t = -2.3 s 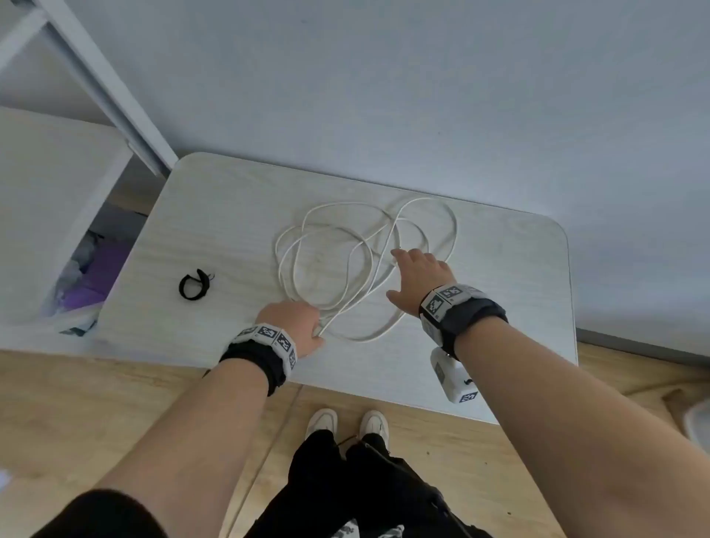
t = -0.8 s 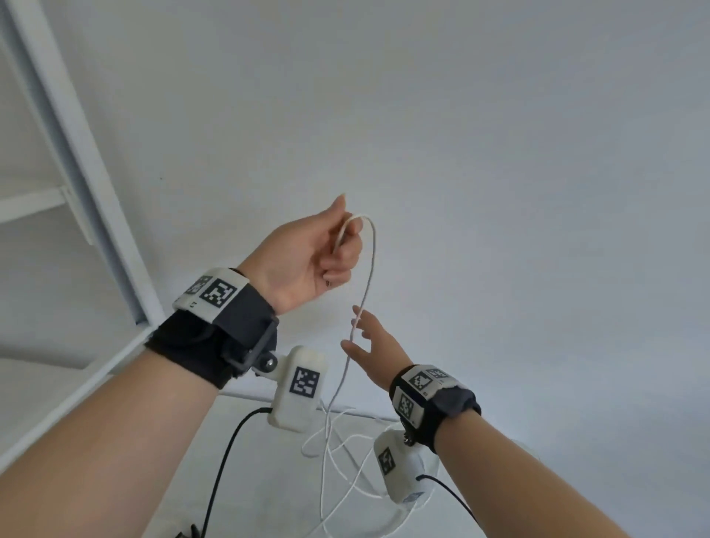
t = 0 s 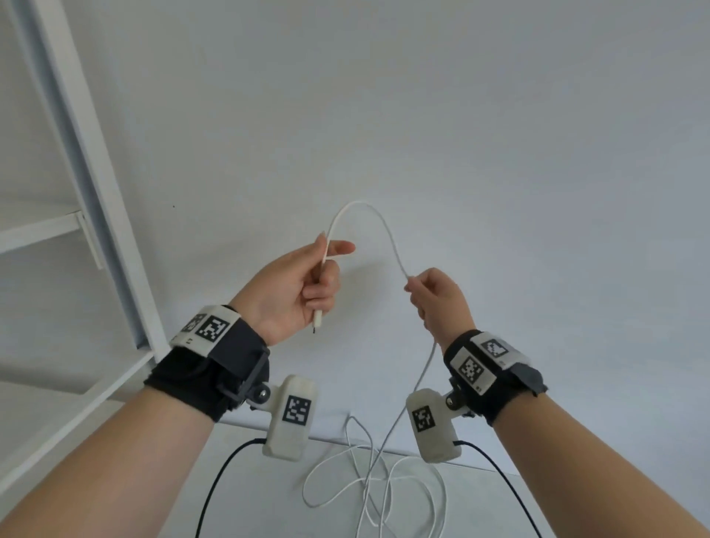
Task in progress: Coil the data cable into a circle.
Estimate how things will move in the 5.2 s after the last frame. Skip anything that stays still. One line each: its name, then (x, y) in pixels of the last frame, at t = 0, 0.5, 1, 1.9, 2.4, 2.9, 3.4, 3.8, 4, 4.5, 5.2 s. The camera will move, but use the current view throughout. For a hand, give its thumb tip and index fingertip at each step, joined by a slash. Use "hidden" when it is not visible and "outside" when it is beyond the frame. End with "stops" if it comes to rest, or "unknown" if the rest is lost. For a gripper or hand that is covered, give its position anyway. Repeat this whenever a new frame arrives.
white data cable: (427, 361) (408, 354) (416, 350) (430, 404) (432, 404) (418, 327) (380, 327) (327, 387) (320, 376) (333, 355) (414, 421)
left hand: (327, 239)/(352, 250) (282, 202)/(308, 198) (202, 190)/(228, 183) (337, 293)/(359, 305) (352, 308)/(365, 328) (259, 209)/(271, 222) (297, 250)/(314, 265) (327, 276)/(338, 295) (342, 299)/(349, 321) (355, 315)/(365, 337) (366, 320)/(365, 353)
right hand: (412, 280)/(411, 294) (407, 349)/(390, 354) (427, 361)/(431, 367) (377, 320)/(373, 324) (383, 281)/(382, 289) (421, 333)/(409, 346) (400, 331)/(401, 342) (346, 384)/(341, 389) (339, 378)/(335, 385) (347, 344)/(353, 342) (337, 354)/(357, 325)

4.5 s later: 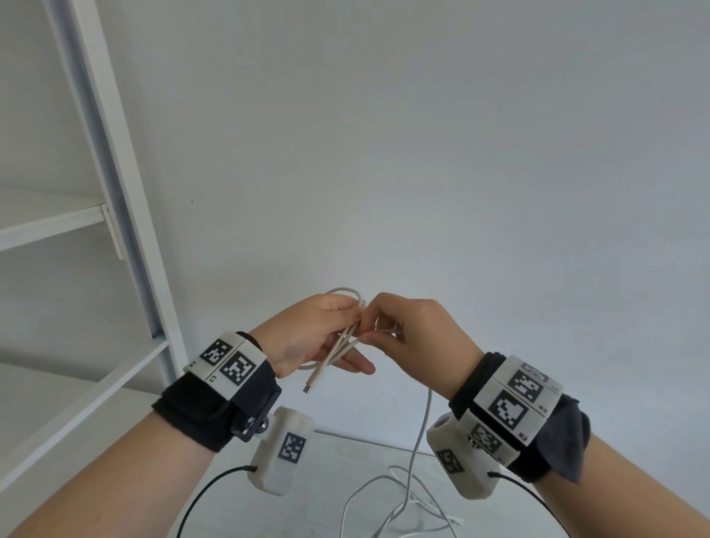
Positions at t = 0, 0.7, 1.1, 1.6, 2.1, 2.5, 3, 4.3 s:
white data cable: (346, 344) (423, 406) (358, 318) (347, 278) (329, 327) (345, 349) (351, 330) (334, 343)
left hand: (368, 307)/(377, 328) (378, 312)/(378, 342) (326, 276)/(314, 307) (281, 235)/(290, 248) (348, 288)/(354, 301) (378, 315)/(391, 331) (323, 283)/(322, 309) (357, 319)/(360, 339)
right hand: (360, 334)/(366, 332) (351, 342)/(371, 315) (411, 321)/(418, 331) (413, 345)/(405, 344) (341, 380)/(331, 381) (358, 336)/(374, 318) (402, 311)/(419, 325) (350, 352)/(346, 363)

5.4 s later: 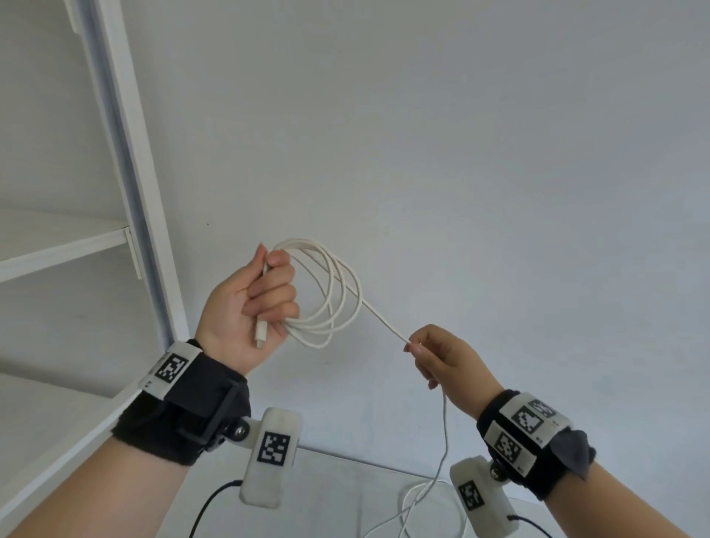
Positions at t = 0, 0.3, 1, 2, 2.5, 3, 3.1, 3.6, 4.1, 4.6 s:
white data cable: (327, 294) (298, 283) (320, 330) (368, 378) (321, 278) (313, 291) (312, 297) (328, 330) (348, 371) (372, 398)
left hand: (276, 249)/(291, 262) (237, 235)/(246, 247) (321, 291)/(328, 316) (353, 322)/(341, 368) (250, 222)/(263, 260) (288, 250)/(297, 263) (296, 257)/(308, 272) (335, 299)/(349, 303) (376, 344)/(385, 352) (368, 345)/(377, 382)
right hand: (411, 348)/(411, 360) (418, 385)/(407, 398) (352, 379)/(343, 391) (382, 330)/(409, 333) (411, 329)/(412, 352) (399, 373)/(387, 385) (396, 380)/(382, 390) (359, 395)/(349, 407) (375, 351)/(367, 359) (382, 343)/(411, 335)

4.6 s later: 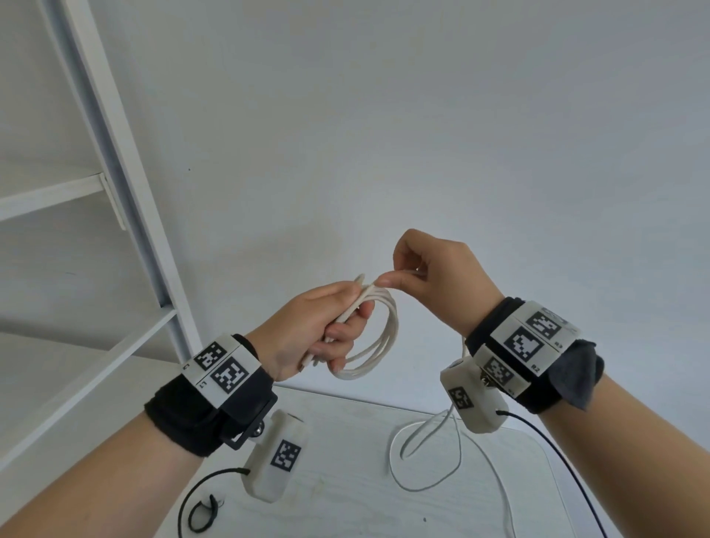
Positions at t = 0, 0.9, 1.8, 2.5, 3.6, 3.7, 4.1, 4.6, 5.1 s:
white data cable: (364, 331) (266, 208) (284, 250) (325, 290) (367, 361) (366, 352) (303, 276) (292, 294) (330, 317)
left hand: (359, 280)/(369, 315) (197, 157)/(213, 178) (256, 210)/(274, 229) (333, 264)/(344, 280) (356, 307)/(354, 353) (341, 295)/(344, 343) (236, 224)/(258, 257) (291, 257)/(300, 279) (338, 288)/(347, 297)
right hand: (373, 278)/(403, 271) (418, 313)/(419, 332) (416, 313)/(396, 311) (372, 289)/(347, 297) (396, 292)/(389, 303) (397, 297)/(390, 315) (416, 340)/(408, 354) (402, 371)/(396, 380) (362, 413)/(358, 420)

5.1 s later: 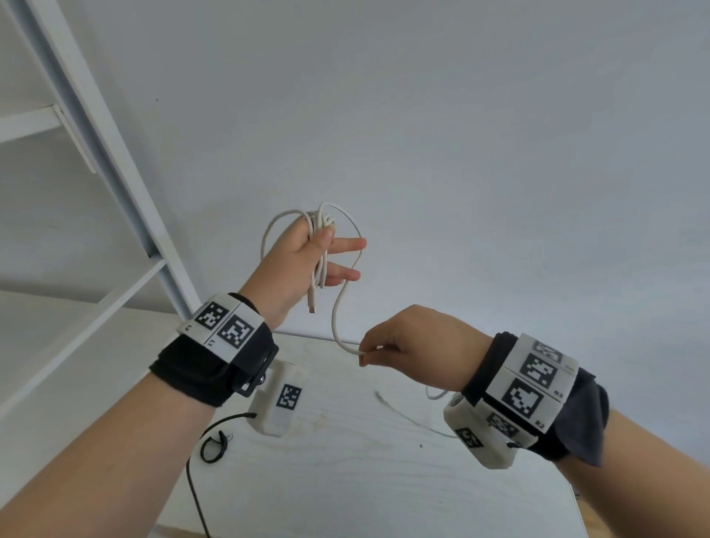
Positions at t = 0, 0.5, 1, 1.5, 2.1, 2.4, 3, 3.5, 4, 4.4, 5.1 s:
white data cable: (322, 255) (332, 272) (332, 282) (350, 313) (367, 307) (367, 267) (319, 177) (338, 197) (366, 259) (386, 296) (351, 260)
left hand: (329, 224)/(340, 234) (317, 214)/(331, 238) (336, 251)/(351, 254) (359, 278)/(381, 286) (352, 257)/(369, 285) (332, 203)/(350, 232) (273, 113)/(282, 128) (356, 170)/(365, 160) (387, 225)/(411, 228) (387, 241)/(426, 268) (309, 190)/(341, 214)
right hand: (358, 351)/(355, 358) (369, 385)/(369, 400) (351, 411)/(356, 429) (374, 273)/(378, 297) (393, 234)/(391, 257) (394, 226)/(399, 258) (407, 278)/(399, 285) (372, 287)/(375, 290) (379, 235)/(385, 237) (388, 245)/(413, 223) (409, 247)/(416, 268)

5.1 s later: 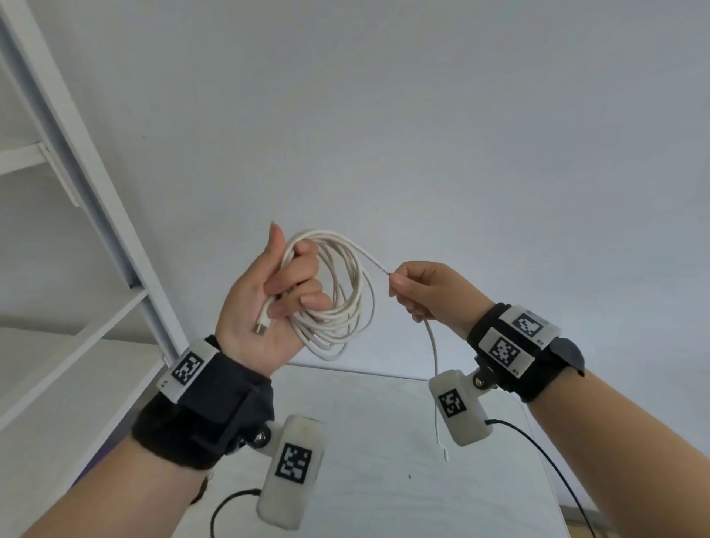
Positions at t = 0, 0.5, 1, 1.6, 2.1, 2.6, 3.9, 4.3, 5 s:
white data cable: (331, 293) (297, 268) (319, 289) (342, 347) (362, 359) (316, 271) (365, 351) (380, 376) (375, 380)
left hand: (288, 227)/(318, 251) (258, 215)/(267, 235) (336, 264)/(336, 254) (371, 306)/(378, 324) (352, 294)/(367, 340) (279, 214)/(295, 238) (381, 306)/(400, 320) (392, 315)/(414, 353) (383, 298)/(380, 360)
right hand: (388, 277)/(395, 298) (398, 326)/(400, 348) (354, 372)/(358, 386) (350, 318)/(351, 326) (369, 291)/(394, 290) (411, 330)/(409, 349) (394, 368)/(341, 365) (381, 319)/(371, 295) (368, 364)/(377, 344)

